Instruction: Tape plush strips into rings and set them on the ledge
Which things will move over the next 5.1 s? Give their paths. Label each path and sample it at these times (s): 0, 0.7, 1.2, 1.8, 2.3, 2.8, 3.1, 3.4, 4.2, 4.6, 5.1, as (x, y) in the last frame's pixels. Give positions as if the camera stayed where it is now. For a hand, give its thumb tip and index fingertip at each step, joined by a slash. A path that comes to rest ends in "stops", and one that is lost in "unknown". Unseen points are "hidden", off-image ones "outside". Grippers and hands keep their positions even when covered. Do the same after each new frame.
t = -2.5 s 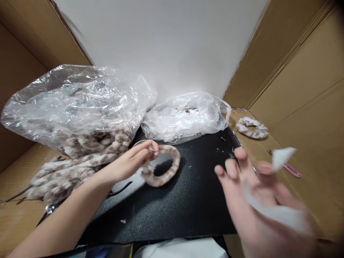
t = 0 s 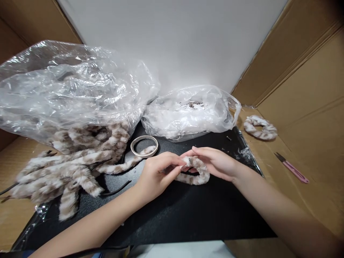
brown-and-white plush ring: (192, 171) (192, 171) (185, 172) (185, 173) (185, 174) (187, 178) (186, 183) (184, 181) (181, 182) (179, 179) (180, 183)
white tape strip: (186, 163) (185, 157) (183, 156) (182, 157) (183, 156) (183, 160) (181, 161) (182, 159) (180, 157) (181, 158) (178, 168)
left hand: (182, 166)/(186, 167) (183, 172)/(188, 173) (183, 166)/(183, 167) (181, 167)/(182, 169) (181, 167)/(185, 162) (181, 165)/(184, 165) (184, 167)/(185, 169) (184, 167)/(184, 171) (179, 170)/(184, 172) (178, 164)/(174, 166) (180, 165)/(176, 167)
right hand: (188, 149)/(182, 159) (182, 157)/(188, 144) (181, 155)/(186, 148) (179, 155)/(185, 149) (181, 155)/(187, 149) (182, 156)/(186, 147) (181, 160)/(184, 149) (181, 158)/(187, 149) (179, 162)/(186, 151) (179, 163)/(188, 153) (185, 165)/(182, 171)

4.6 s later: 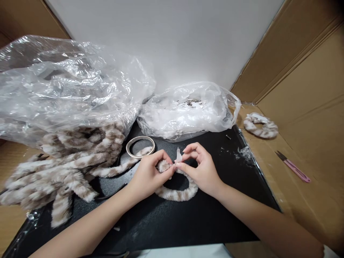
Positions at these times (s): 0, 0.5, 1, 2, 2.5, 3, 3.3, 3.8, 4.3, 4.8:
brown-and-white plush ring: (176, 182) (177, 186) (176, 180) (189, 177) (191, 175) (189, 172) (189, 169) (179, 174) (178, 177) (177, 182)
white tape strip: (178, 159) (175, 170) (177, 170) (185, 171) (182, 163) (183, 166) (182, 167) (181, 170) (180, 169) (178, 171)
left hand: (175, 166)/(171, 167) (177, 167)/(174, 169) (175, 164)/(172, 164) (176, 178)/(186, 176) (177, 177)/(188, 180) (177, 174)/(186, 176) (175, 173)/(181, 175) (178, 168)/(172, 166) (175, 167)/(178, 169) (179, 168)/(179, 172)
right hand: (176, 165)/(185, 155) (182, 167)/(179, 174) (183, 166)/(181, 174) (179, 165)/(180, 165) (179, 165)/(185, 151) (183, 164)/(191, 152) (185, 167)/(189, 160) (186, 168)/(184, 173) (184, 170)/(181, 177) (183, 175)/(180, 173)

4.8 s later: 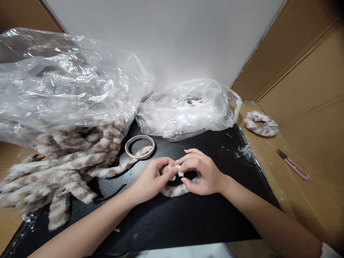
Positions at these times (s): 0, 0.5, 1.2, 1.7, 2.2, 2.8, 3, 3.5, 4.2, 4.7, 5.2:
brown-and-white plush ring: (177, 182) (184, 177) (178, 180) (185, 175) (182, 170) (180, 175) (179, 183) (182, 178) (182, 182) (178, 182) (179, 180)
white tape strip: (179, 171) (182, 167) (176, 167) (180, 156) (179, 158) (179, 162) (180, 172) (180, 169) (180, 170) (178, 169) (177, 168)
left hand: (180, 167)/(180, 171) (175, 169)/(179, 168) (179, 164)/(176, 172) (171, 156)/(173, 158) (174, 160)/(174, 164) (171, 161)/(173, 166) (172, 168)/(175, 153) (181, 172)/(180, 161) (183, 172)/(178, 167) (182, 172)/(177, 166) (181, 172)/(175, 164)
right hand: (184, 174)/(181, 173) (180, 177)/(184, 147) (181, 165)/(177, 164) (185, 159)/(182, 155) (181, 165)/(185, 155) (181, 166)/(188, 168) (179, 178)/(184, 176) (183, 174)/(185, 166) (184, 168)/(181, 172) (183, 169)/(182, 173) (182, 168)/(182, 169)

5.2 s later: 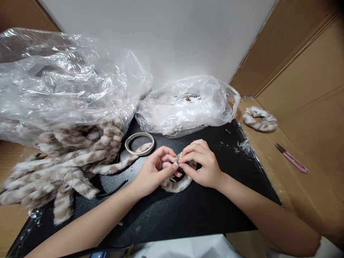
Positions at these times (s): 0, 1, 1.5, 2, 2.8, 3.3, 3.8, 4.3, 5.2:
brown-and-white plush ring: (178, 174) (180, 177) (183, 180) (186, 181) (184, 181) (184, 180) (184, 181) (185, 185) (184, 185)
white tape strip: (176, 163) (176, 165) (178, 170) (180, 169) (179, 170) (178, 167) (178, 169) (176, 173) (178, 174)
left hand: (180, 166)/(174, 159) (178, 168)/(174, 161) (183, 174)/(178, 171) (183, 174)/(178, 169) (182, 174)/(178, 172) (182, 170)/(175, 166) (181, 171)/(178, 172) (185, 179)/(176, 176) (186, 179)/(176, 177)
right hand: (181, 162)/(181, 164) (185, 157)/(181, 162) (187, 159)/(186, 168) (187, 157)/(189, 166) (187, 158)/(189, 166) (186, 158)/(191, 166) (186, 158)/(191, 165) (185, 160)/(191, 168) (185, 161)/(192, 168)

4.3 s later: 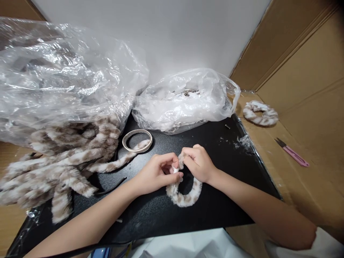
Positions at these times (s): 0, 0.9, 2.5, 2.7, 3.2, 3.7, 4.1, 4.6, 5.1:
brown-and-white plush ring: (184, 181) (183, 181) (184, 169) (184, 169) (184, 169) (184, 170) stops
white tape strip: (175, 170) (176, 170) (181, 163) (180, 163) (179, 166) stops
pink thread snips: (292, 153) (292, 153) hidden (203, 159) (190, 161) stops
left hand: (184, 176)/(174, 172) (184, 176)/(175, 173) (185, 169)/(185, 155) (184, 168)/(184, 155) (184, 169)/(185, 158) (185, 170)/(186, 160) stops

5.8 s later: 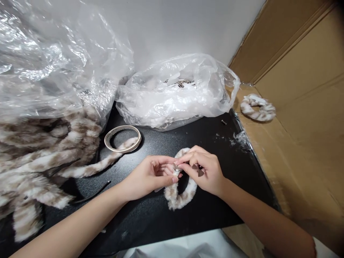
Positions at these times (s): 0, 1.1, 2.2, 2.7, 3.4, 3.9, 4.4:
brown-and-white plush ring: (181, 180) (174, 177) (282, 73) (262, 105) stops
white tape strip: (176, 173) (167, 172) (283, 61) hidden hidden hidden hidden
pink thread snips: (199, 170) (239, 132) hidden hidden (309, 150) stops
brown-and-white plush strip: (100, 166) (100, 166) (100, 166) (100, 167) (42, 104) (134, 79) (195, 71)
left hand: (182, 180)/(184, 168) (173, 167)/(170, 161) (164, 152)/(171, 148) (158, 164)/(154, 167) outside (83, 86)/(55, 110) (165, 91)/(169, 113)
right hand: (182, 165)/(196, 176) (228, 129)/(241, 143) (283, 81)/(299, 86) unknown

